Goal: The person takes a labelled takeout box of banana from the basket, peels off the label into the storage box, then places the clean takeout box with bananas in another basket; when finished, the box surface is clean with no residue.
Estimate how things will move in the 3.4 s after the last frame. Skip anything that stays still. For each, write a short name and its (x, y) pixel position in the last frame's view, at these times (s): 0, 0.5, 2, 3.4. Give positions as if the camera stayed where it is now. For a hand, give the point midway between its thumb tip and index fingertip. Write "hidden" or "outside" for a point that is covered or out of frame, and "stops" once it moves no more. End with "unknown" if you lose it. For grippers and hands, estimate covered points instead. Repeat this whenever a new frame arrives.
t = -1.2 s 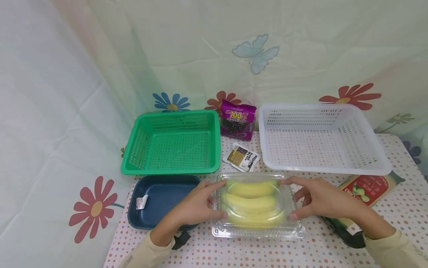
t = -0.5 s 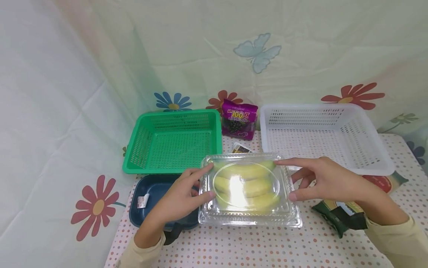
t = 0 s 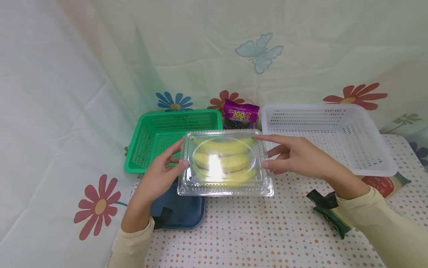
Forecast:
clear plastic takeout box of bananas: (224, 162) (201, 143) (182, 141) (177, 146)
left hand: (196, 151) (174, 136) (161, 135) (160, 138)
right hand: (268, 153) (243, 132) (211, 129) (206, 137)

